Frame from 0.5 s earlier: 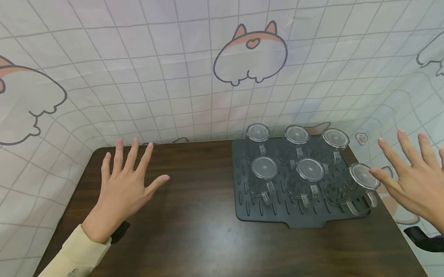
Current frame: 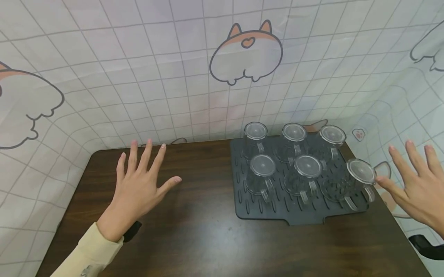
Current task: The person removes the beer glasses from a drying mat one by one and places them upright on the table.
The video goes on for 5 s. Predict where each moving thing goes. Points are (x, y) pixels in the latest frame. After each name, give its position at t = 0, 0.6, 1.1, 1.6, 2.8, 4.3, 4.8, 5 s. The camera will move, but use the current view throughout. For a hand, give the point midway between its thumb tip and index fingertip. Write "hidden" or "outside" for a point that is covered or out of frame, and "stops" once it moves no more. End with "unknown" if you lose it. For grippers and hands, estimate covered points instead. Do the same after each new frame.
right hand: (378, 158) (378, 174) (362, 185) (349, 195) (345, 197) stops

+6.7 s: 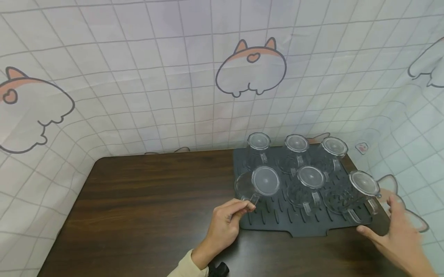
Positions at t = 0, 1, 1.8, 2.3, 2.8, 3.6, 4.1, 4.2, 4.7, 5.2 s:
clear ribbed beer mug: (257, 184) (253, 184) (248, 178) (249, 182) (246, 182) (246, 184) (244, 186) (244, 187) stops
right hand: (366, 204) (396, 180) (360, 167) (340, 169) (309, 172) (270, 182) (264, 186) (264, 187) (262, 188) (261, 186)

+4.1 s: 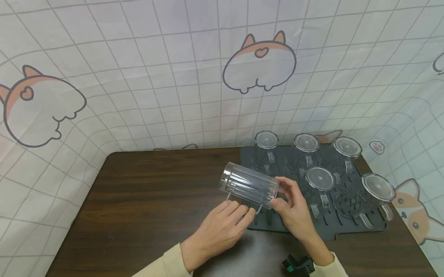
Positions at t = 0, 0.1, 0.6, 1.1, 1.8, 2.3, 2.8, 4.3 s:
clear ribbed beer mug: (250, 185) (249, 186) (248, 188) (247, 188) (251, 182) (254, 170) (251, 169) (241, 173)
left hand: (249, 210) (249, 210) (250, 211) (249, 210) (230, 183) (211, 176) (217, 182) (218, 186)
right hand: (270, 187) (270, 187) (268, 188) (267, 186) (270, 181) (276, 174) (272, 172) (262, 175)

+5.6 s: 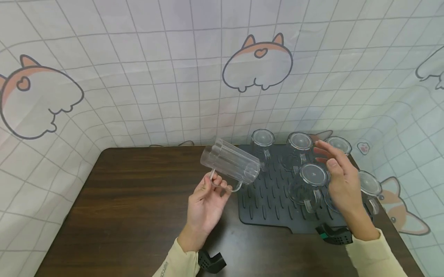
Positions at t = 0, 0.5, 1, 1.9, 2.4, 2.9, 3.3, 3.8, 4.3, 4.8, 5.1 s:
clear ribbed beer mug: (231, 162) (222, 152) (215, 146) (215, 147) (218, 148) stops
left hand: (210, 175) (209, 169) (209, 164) (213, 160) (216, 159) (220, 158) (223, 157) (206, 155) (228, 162) (260, 179) (278, 189)
right hand: (319, 149) (356, 155) (378, 174) (369, 207) (355, 214) (355, 209) stops

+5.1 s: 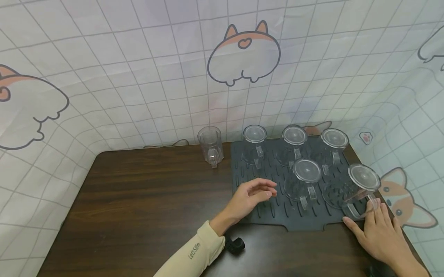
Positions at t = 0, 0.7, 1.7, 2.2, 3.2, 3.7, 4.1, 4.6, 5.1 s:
clear ribbed beer mug: (302, 182) (302, 182) (302, 182) (304, 181) (297, 180) (296, 180) (293, 179) (286, 174) (277, 171)
left hand: (271, 188) (295, 197) (310, 202) (306, 200) (294, 202) (289, 202) (286, 201) (278, 199) (264, 196)

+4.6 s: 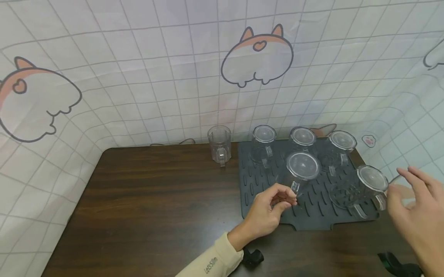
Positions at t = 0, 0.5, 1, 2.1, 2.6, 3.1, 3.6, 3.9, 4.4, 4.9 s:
clear ribbed beer mug: (298, 174) (289, 170) (280, 171) (270, 174) (268, 177) (269, 178) (272, 179) (278, 174) (280, 165) (274, 164)
left hand: (290, 198) (277, 194) (264, 193) (267, 193) (267, 197) (269, 200) (272, 200) (260, 189) (251, 184) (244, 177)
right hand: (393, 174) (361, 161) (327, 161) (296, 170) (290, 175) (289, 178) (292, 177) (297, 172) (299, 165) (295, 165)

